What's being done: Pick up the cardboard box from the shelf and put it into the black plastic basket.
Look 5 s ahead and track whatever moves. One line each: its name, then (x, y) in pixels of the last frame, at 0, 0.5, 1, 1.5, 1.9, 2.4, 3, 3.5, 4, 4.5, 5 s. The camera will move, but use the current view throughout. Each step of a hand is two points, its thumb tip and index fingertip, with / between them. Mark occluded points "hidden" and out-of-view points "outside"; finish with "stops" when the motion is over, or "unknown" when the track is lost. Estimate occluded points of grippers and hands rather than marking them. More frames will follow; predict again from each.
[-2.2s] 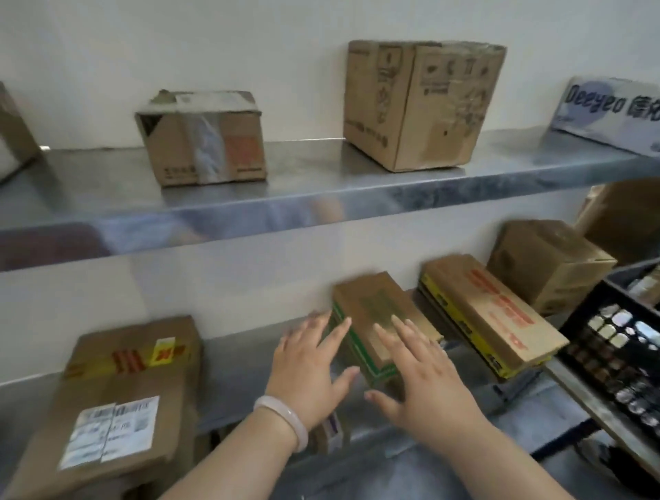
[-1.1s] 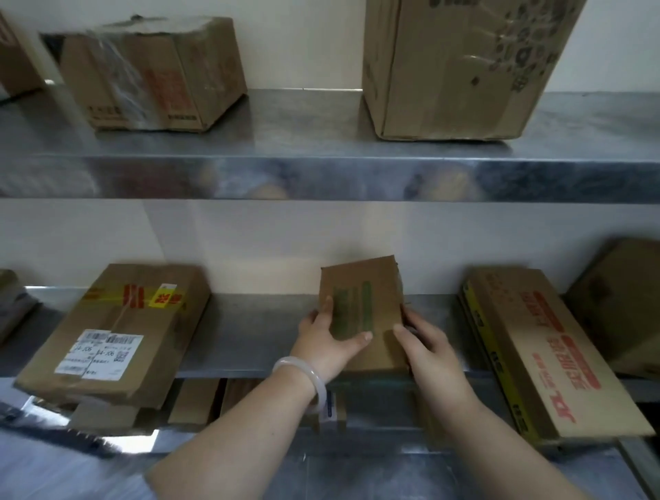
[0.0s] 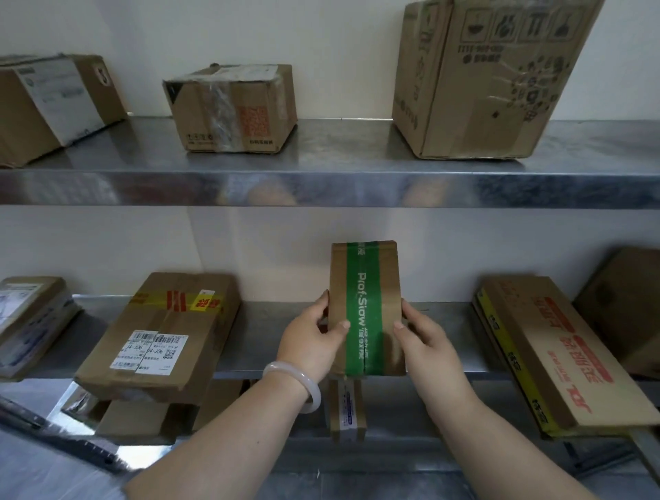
cardboard box with green tape: (366, 307) (360, 318) (360, 327) (349, 322) (338, 324) stops
long cardboard box with red print and yellow tape: (559, 350) (559, 350) (559, 350) (559, 350) (559, 350) (559, 350) (572, 351) (585, 338) (584, 341) (585, 350) (638, 359)
left hand: (347, 320)/(344, 287) (365, 341)/(330, 294) (341, 329)/(345, 304) (340, 329)/(327, 299) (439, 327)/(431, 281) (546, 364)/(528, 316) (564, 374)/(527, 332) (628, 362)/(529, 313) (576, 364)/(534, 325) (594, 367)/(506, 312) (623, 381)/(559, 312)
right hand: (392, 320)/(394, 295) (372, 337)/(378, 305) (378, 354)/(385, 316) (370, 354)/(379, 307) (455, 343)/(478, 294) (571, 374)/(598, 333) (595, 372)/(589, 349) (622, 356)/(608, 327) (607, 358)/(610, 328) (597, 359)/(585, 331) (634, 395)/outside

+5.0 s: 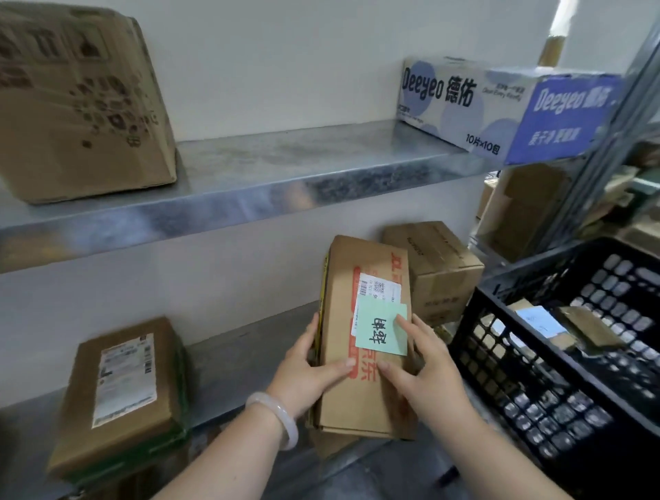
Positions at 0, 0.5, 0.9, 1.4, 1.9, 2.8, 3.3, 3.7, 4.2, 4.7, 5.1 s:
long cardboard box with red print and yellow tape: (366, 335) outside hidden hidden hidden hidden hidden hidden hidden hidden hidden
left hand: (358, 359)/(320, 308) outside/(451, 463) unknown
right hand: (377, 365)/(394, 315) outside unknown

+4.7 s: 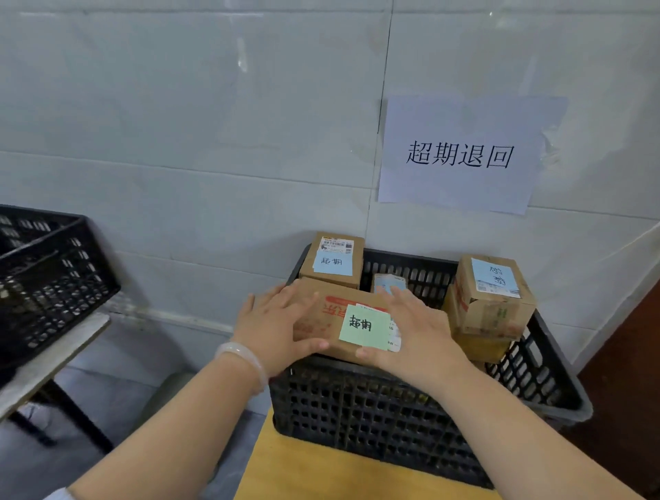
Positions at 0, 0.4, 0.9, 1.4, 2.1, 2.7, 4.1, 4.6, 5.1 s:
long cardboard box with red print and yellow tape: (356, 324) (382, 356) hidden hidden hidden hidden hidden hidden hidden
left hand: (327, 337)/(316, 284) outside/(95, 464) unknown
right hand: (355, 349)/(380, 280) outside/(141, 455) unknown

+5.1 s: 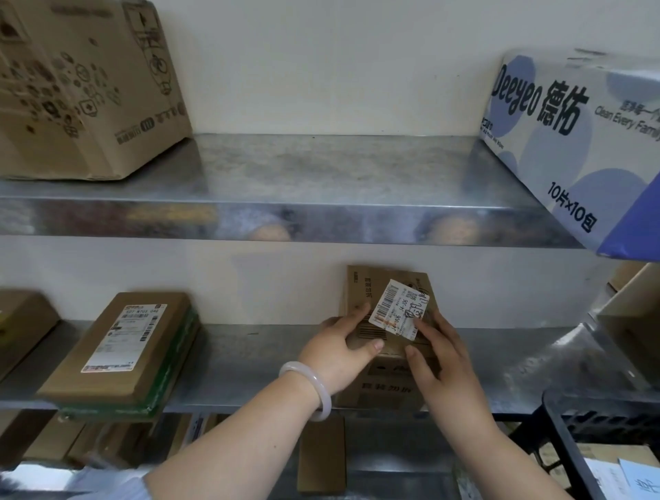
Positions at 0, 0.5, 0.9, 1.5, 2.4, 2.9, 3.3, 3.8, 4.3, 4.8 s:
cube-shaped cardboard box with black print: (388, 335) (387, 333) (375, 332) stops
left hand: (378, 338)/(367, 298) (328, 349)/(313, 296) (46, 445)/(21, 370) outside outside outside outside outside outside outside
right hand: (408, 348)/(412, 316) (358, 359)/(373, 305) (19, 494)/(47, 379) outside outside outside outside outside outside outside

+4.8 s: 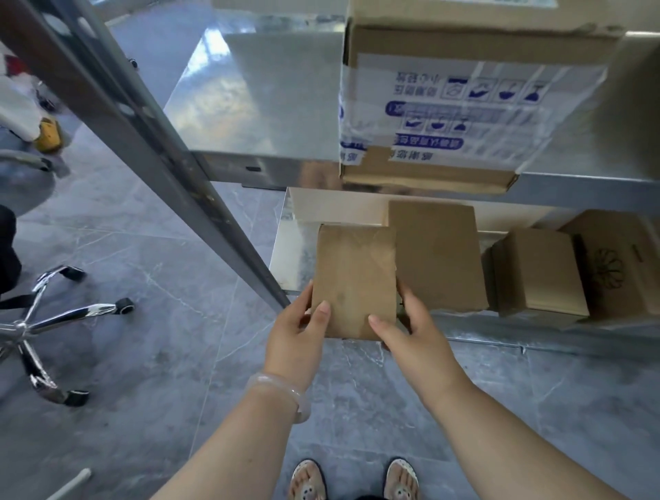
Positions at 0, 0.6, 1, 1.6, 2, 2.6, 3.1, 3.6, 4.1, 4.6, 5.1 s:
small cardboard box with printed tape and green note: (355, 281) (373, 288) (477, 329) hidden hidden hidden hidden hidden hidden hidden hidden
left hand: (325, 300)/(319, 277) (371, 312)/(336, 279) (462, 373)/(412, 284) unknown
right hand: (370, 312)/(387, 273) (384, 308)/(424, 270) (511, 365)/(554, 290) unknown

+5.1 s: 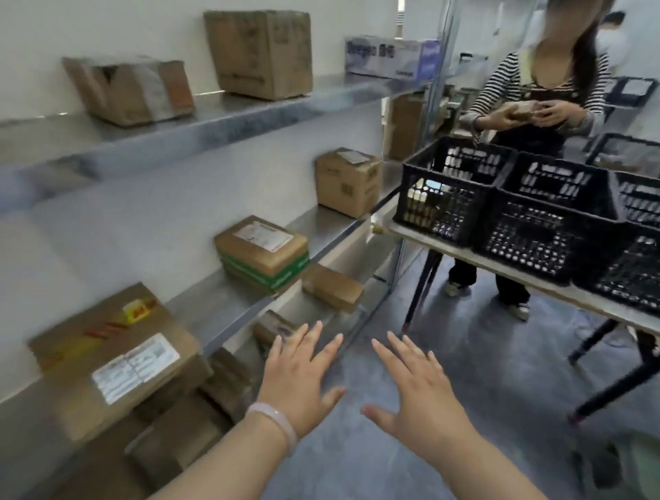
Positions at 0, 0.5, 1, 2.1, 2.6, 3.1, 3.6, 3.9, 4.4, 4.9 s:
left hand: (346, 381)/(339, 325) (210, 459)/(172, 420) outside outside outside outside outside outside outside (181, 468)/(158, 457)
right hand: (360, 403)/(374, 333) (232, 475)/(207, 406) outside outside outside outside outside outside (128, 497)/(123, 469) (193, 449)/(190, 429)

